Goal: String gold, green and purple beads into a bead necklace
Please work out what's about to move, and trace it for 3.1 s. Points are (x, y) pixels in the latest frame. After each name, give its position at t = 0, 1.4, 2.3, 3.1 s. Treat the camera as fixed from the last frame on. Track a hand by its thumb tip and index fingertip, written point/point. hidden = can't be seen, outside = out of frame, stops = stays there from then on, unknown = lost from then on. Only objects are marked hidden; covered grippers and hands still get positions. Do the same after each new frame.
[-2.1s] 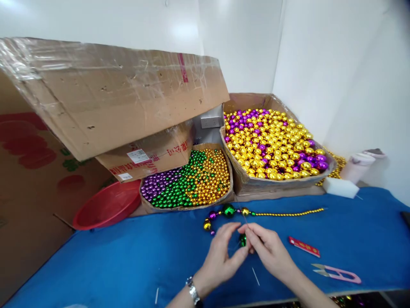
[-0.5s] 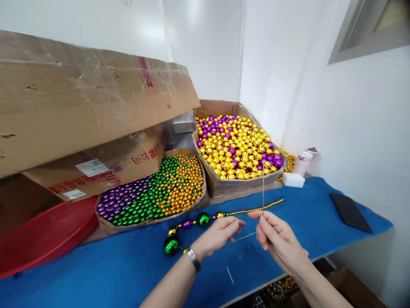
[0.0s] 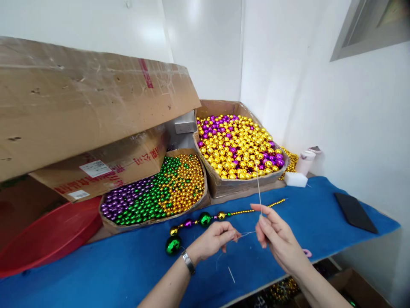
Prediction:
long beading needle: (259, 192) (297, 189) (246, 231) (281, 214)
large green bead: (173, 246) (173, 246) (173, 246) (169, 236)
left hand: (237, 233)/(239, 243) (179, 243)/(188, 238) (194, 269)/(198, 257) (185, 256)/(186, 246)
right hand: (261, 218)/(252, 210) (292, 212)/(285, 211) (258, 251)/(253, 247) (286, 239)/(281, 234)

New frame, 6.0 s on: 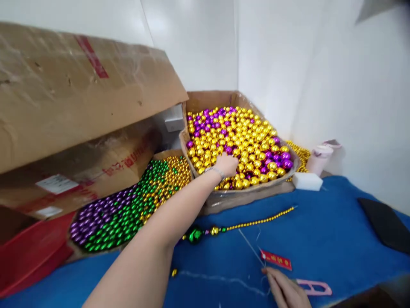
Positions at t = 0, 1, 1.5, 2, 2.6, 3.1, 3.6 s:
long beading needle: hidden (250, 252) (191, 292) (172, 307) outside outside outside
large purple bead: hidden (206, 196) (153, 265) (127, 292) outside outside outside
left hand: (237, 170)/(235, 166) (202, 193)/(207, 186) (147, 267)/(152, 259) (118, 295)/(127, 278) outside/(111, 294) outside/(116, 302) outside/(119, 306)

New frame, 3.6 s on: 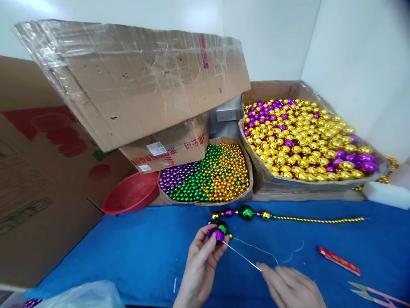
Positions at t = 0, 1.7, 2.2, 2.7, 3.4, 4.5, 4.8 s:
long beading needle: (242, 256) hidden (243, 239) (240, 244) (242, 246) (241, 254) (253, 251)
large purple bead: (217, 236) hidden (255, 250) (252, 256) (254, 256) (218, 228) (221, 238)
small green bead: hidden hidden (217, 214) (218, 224) (222, 224) (220, 244) (212, 246)
left hand: (215, 235)/(214, 227) (219, 186)/(217, 183) (215, 213)/(217, 210) (215, 222)/(217, 220) (219, 223)/(219, 220) (224, 229)/(221, 226) (227, 244)/(223, 225)

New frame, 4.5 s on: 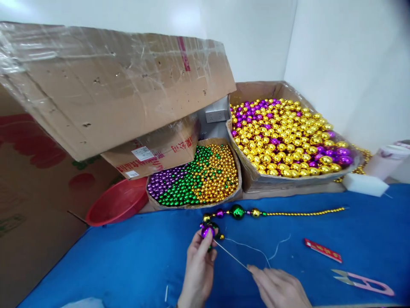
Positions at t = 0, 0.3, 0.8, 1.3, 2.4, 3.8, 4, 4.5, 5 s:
long beading needle: (232, 256) (243, 251) (243, 251) (245, 255) (238, 260) (220, 259) (216, 263) (217, 264) (232, 248)
large purple bead: (208, 232) (210, 242) (212, 248) (223, 242) (214, 251) (230, 266) (227, 270) (228, 270) (239, 253)
small green bead: (210, 248) (201, 251) (202, 255) hidden (202, 263) (187, 256) (188, 253) (193, 253) (229, 244)
left hand: (213, 232)/(211, 229) (216, 247)/(212, 228) (216, 253)/(215, 238) (221, 244)/(222, 234) (218, 255)/(211, 239) (187, 252)/(188, 246) (185, 249)/(188, 243) (193, 250)/(193, 242) (223, 239)/(229, 238)
right hand: (266, 280)/(250, 269) (276, 271)/(260, 260) (281, 267)/(265, 259) (278, 270)/(262, 261) (265, 276)/(251, 265) (249, 282)/(239, 276) (248, 285)/(237, 280) (250, 283)/(239, 275) (259, 267)/(247, 263)

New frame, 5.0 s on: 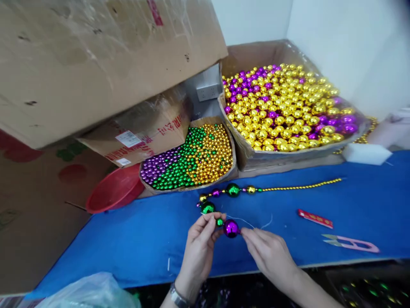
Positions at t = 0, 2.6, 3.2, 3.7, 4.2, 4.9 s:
long beading needle: (225, 225) hidden hidden (235, 205) (224, 208) (221, 212)
large purple bead: (231, 228) hidden hidden (251, 218) (238, 219) (235, 223)
small green bead: (220, 222) hidden hidden (241, 209) (228, 211) (225, 215)
large gold bead: hidden hidden (267, 125) (217, 184) (214, 200) (209, 207)
left hand: (214, 218)/(220, 217) (233, 137)/(234, 134) (272, 128)/(271, 123) (212, 180)/(213, 175) (212, 201)/(211, 191) (209, 207)/(208, 198)

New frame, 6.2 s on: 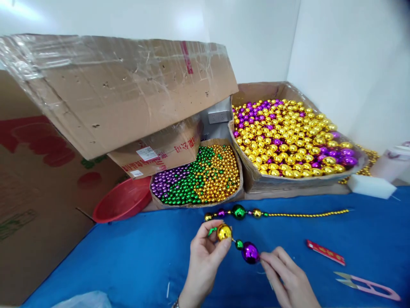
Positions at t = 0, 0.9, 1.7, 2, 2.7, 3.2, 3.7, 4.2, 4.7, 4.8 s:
long beading needle: (234, 241) (233, 242) (233, 243) (236, 242) (247, 231) (239, 232) (235, 236) (236, 235) (239, 237) (241, 238)
large purple bead: (250, 252) (250, 254) (247, 256) (248, 255) (259, 245) (252, 245) stops
small green bead: (240, 245) (238, 246) (237, 247) (239, 245) (251, 234) (243, 236) (240, 239) (241, 238) (242, 239) (244, 241)
large gold bead: (224, 233) (223, 234) (227, 237) (228, 234) (242, 223) (232, 224) (227, 229) (228, 228) (233, 231) (235, 233)
small purple bead: hidden hidden hidden hidden hidden (207, 203) (212, 213) (212, 215) (226, 223) (229, 226)
left hand: (229, 239)/(222, 225) (228, 239)/(221, 225) (231, 245)/(226, 226) (233, 240)/(226, 224) (181, 185)/(179, 183) (204, 202)/(208, 199) (211, 212)/(212, 212) (209, 213)/(214, 211) (225, 222)/(226, 220) (229, 223)/(229, 224)
right hand: (266, 265)/(256, 256) (268, 268)/(257, 257) (261, 269)/(252, 264) (259, 260)/(252, 250) (269, 250)/(261, 239) (265, 248)/(257, 238) (263, 253)/(254, 243) (264, 250)/(256, 242) (260, 248)/(254, 241) (260, 248)/(253, 242)

